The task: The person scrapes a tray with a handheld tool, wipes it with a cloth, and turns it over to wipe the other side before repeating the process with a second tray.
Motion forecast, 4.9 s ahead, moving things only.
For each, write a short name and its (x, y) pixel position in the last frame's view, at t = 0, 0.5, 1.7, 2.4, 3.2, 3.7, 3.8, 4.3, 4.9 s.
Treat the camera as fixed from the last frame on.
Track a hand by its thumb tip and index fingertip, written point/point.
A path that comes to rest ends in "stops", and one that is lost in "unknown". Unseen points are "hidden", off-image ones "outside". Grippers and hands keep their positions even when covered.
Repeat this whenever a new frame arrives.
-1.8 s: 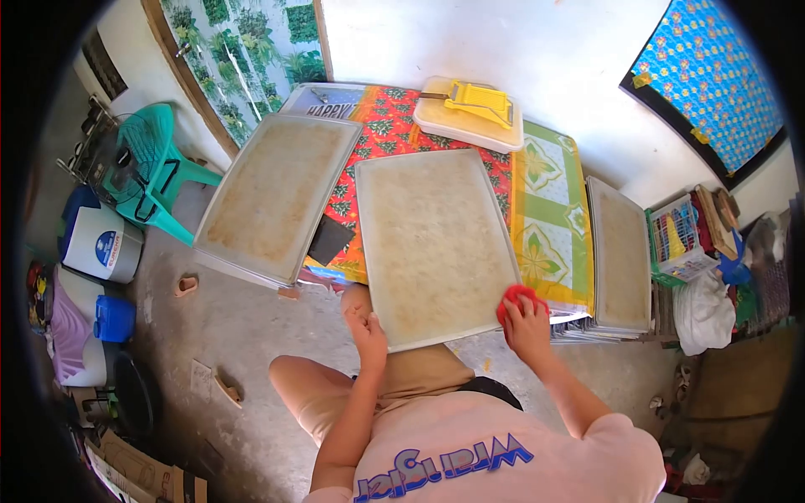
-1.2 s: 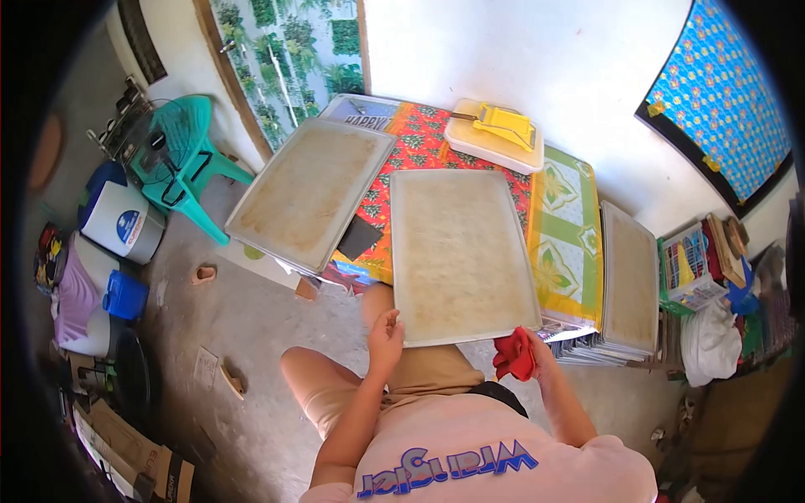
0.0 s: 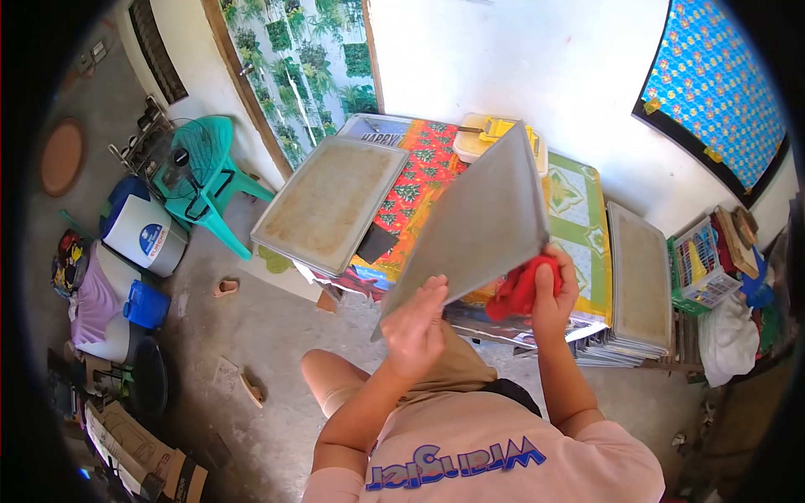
metal baking tray: (475, 226) (467, 187) (419, 213) (437, 194) (431, 209) (410, 213) (407, 216) (438, 210) (448, 210)
red cloth: (522, 289) (409, 240) (493, 109) (505, 128) (471, 223) (432, 289) (427, 302) (378, 374) (508, 180)
left hand: (439, 305)/(440, 286) (395, 296)/(393, 258) (364, 307)/(362, 280) (381, 228)/(378, 183) (386, 223)/(371, 196) (357, 217)/(356, 204) (352, 219)/(353, 204) (368, 198)/(376, 183) (390, 192)/(376, 185)
right hand: (540, 266)/(541, 247) (392, 281)/(385, 268) (495, 104)/(492, 92) (510, 117)/(511, 108) (480, 208)/(490, 198) (433, 274)/(442, 263) (426, 287)/(435, 275) (370, 361)/(368, 344) (476, 187)/(504, 169)

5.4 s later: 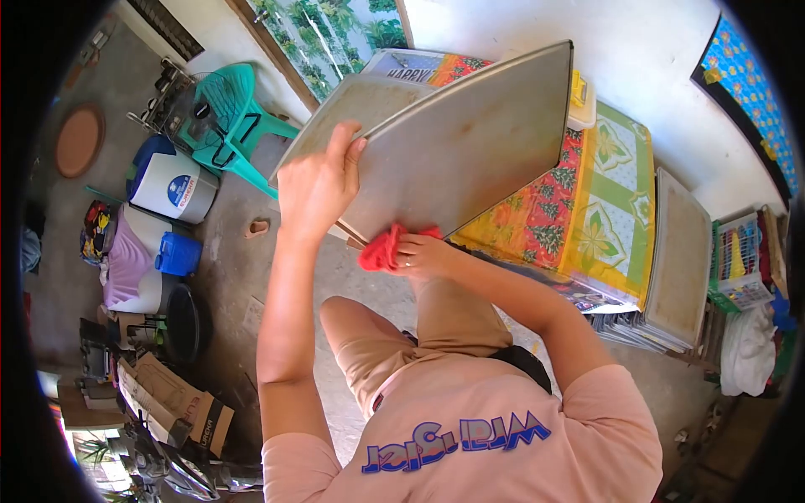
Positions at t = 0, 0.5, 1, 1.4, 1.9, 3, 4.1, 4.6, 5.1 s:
metal baking tray: (453, 151) (445, 165) (435, 158) (433, 154) (425, 161) (437, 170) (476, 148) (469, 146) (416, 179)
red cloth: (387, 249) (509, 166) (524, 98) (525, 162) (412, 280) (407, 253) (397, 179) (352, 207) (509, 65)
left hand: (360, 141)/(353, 134) (366, 146)/(356, 145) (354, 152)/(345, 153) (341, 157)/(331, 163) (339, 155)/(329, 164) (356, 180)/(337, 163) (378, 211)/(344, 165) (411, 235)/(406, 218) (345, 248)/(334, 223)
right hand: (404, 268)/(391, 265) (478, 195)/(473, 177) (500, 99)/(518, 76) (536, 140)/(547, 133) (421, 256)/(432, 247) (395, 279)/(380, 253) (369, 162)/(380, 150) (337, 203)/(343, 184) (507, 32)/(511, 35)

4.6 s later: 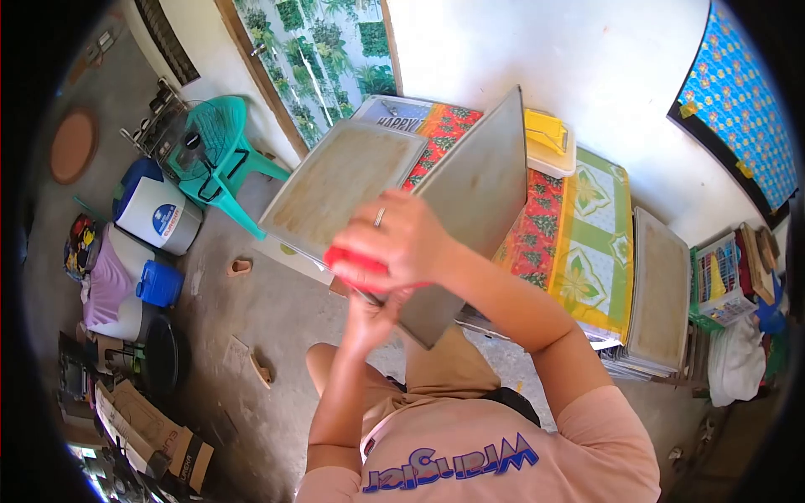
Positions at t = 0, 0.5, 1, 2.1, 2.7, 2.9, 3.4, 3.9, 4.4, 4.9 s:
metal baking tray: (465, 207) (412, 236) (417, 238) (306, 204) (341, 199) (340, 198) (339, 193) (340, 190) stops
red cloth: (358, 267) (500, 123) (517, 226) (353, 277) (412, 292) (465, 273) stops
left hand: (408, 290)/(402, 273) (344, 301)/(332, 276) (335, 311)/(324, 289) (237, 306)/(219, 286) (341, 271)/(358, 245) (329, 282)/(339, 246) (334, 286)/(316, 225) (365, 255)/(337, 224) (367, 248)/(336, 226) (368, 249)/(346, 228)
right hand: (343, 262)/(350, 244) (500, 90)/(503, 93) (531, 190)/(521, 188) (364, 240)/(362, 244) (413, 263)/(414, 260) (474, 250)/(478, 247) stops

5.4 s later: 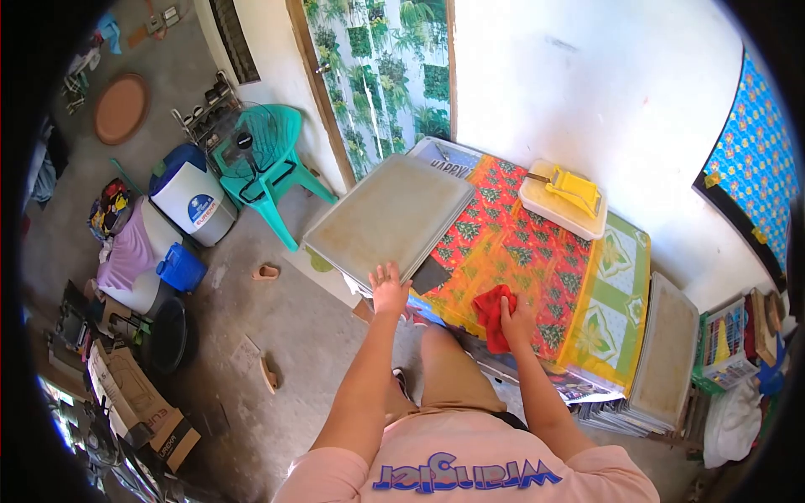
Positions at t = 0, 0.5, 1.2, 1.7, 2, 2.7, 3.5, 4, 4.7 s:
red cloth: (494, 316) (484, 283) (439, 190) (324, 247) (401, 238) (368, 322) (377, 270) (418, 270) (418, 270)
right hand: (505, 298)/(512, 297) (484, 250)/(492, 251) (408, 185)/(422, 174) (321, 250)/(317, 240) (391, 235)/(389, 228) (369, 321)/(369, 318) (593, 314)/(595, 312) (676, 380)/(687, 390) (679, 394)/(681, 407)

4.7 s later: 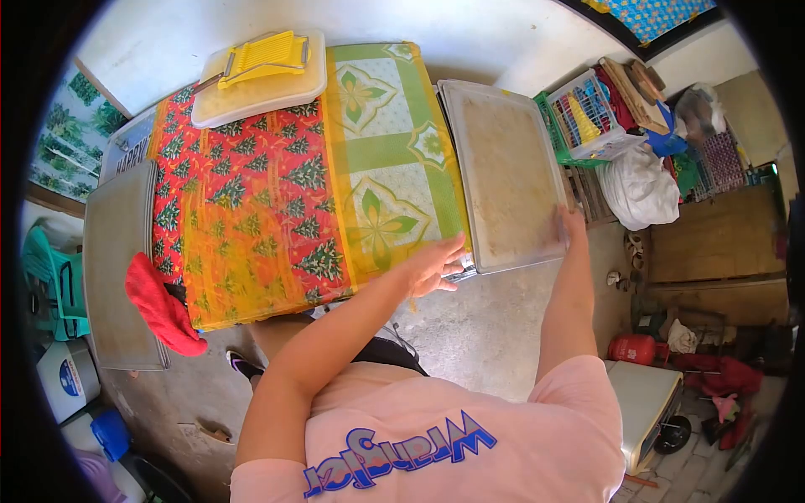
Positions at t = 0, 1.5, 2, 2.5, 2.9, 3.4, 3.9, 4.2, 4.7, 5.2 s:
metal baking tray: (506, 174) (287, 229) (287, 230) (293, 222) stops
red cloth: (161, 306) (161, 306) (161, 306) (161, 306) (161, 306) (161, 306) (161, 306) (161, 310) (158, 317) (126, 291)
black square scraper: (176, 294) (176, 294) (176, 294) (176, 294) hidden hidden hidden hidden (173, 315) (193, 310)
left hand: (464, 234)/(460, 243) (213, 321)/(208, 302) (215, 322)/(208, 302) (218, 322)/(217, 304) (219, 320)/(223, 307) (219, 322)/(215, 301) (234, 326)/(206, 310) (202, 345)/(168, 339) (149, 341)/(140, 331) (118, 321)/(105, 310)
right hand: (557, 203)/(567, 212) (257, 328)/(251, 329) (222, 355)/(205, 321) (185, 291)/(177, 278) (185, 300)/(181, 278) (179, 301)/(176, 275) (175, 288)/(174, 267) (177, 313)/(172, 283) (188, 336)/(167, 299) (172, 307)/(161, 298)

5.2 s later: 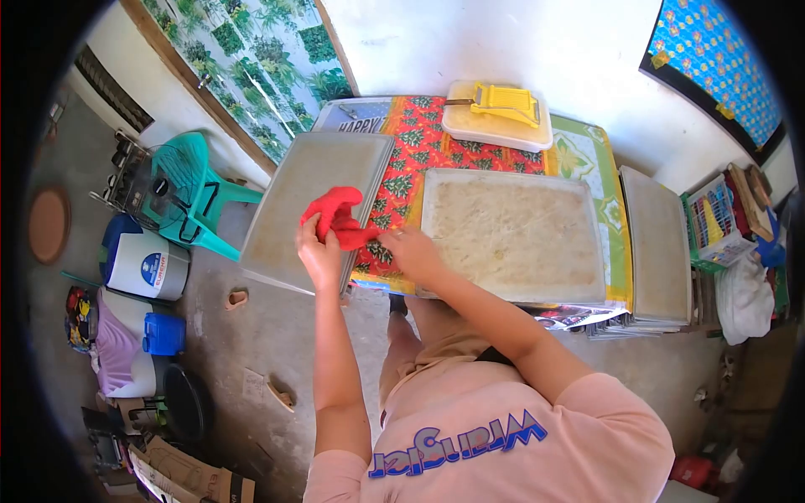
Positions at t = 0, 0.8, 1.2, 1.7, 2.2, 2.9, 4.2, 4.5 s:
red cloth: (337, 218) (383, 229) stops
black square scraper: (404, 262) (465, 266) (460, 268) (464, 262) (480, 260) (515, 215) (520, 207) (514, 209)
left hand: (330, 230)/(320, 214) (394, 260)/(377, 237) (423, 287)/(409, 270) (424, 284)/(414, 263) stops
right hand: (395, 247)/(386, 237) (479, 282)/(465, 264) (468, 286)/(450, 267) (459, 278)/(453, 259) (474, 278)/(466, 260) (516, 211)/(525, 192) (512, 214)/(516, 202) (507, 218)/(510, 206)

